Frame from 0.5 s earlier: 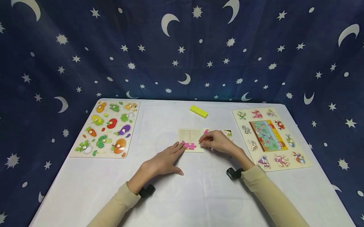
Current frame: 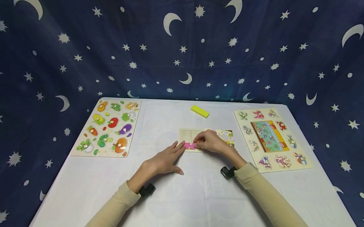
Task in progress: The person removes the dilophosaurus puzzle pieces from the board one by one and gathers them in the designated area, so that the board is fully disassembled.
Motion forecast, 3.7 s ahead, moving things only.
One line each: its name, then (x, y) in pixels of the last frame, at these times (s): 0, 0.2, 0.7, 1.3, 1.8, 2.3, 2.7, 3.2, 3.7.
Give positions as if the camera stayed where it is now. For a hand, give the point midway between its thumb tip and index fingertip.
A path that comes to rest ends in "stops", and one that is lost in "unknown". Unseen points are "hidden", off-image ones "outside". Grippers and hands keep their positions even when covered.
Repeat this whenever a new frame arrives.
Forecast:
pink jigsaw puzzle piece: (191, 146) (191, 146) (191, 146) (193, 149) (205, 147) (221, 151) (223, 153) (223, 153) hidden
right hand: (195, 146) (195, 146) (195, 145) (194, 147) (205, 143) (221, 147) (222, 149) (213, 147) (196, 145)

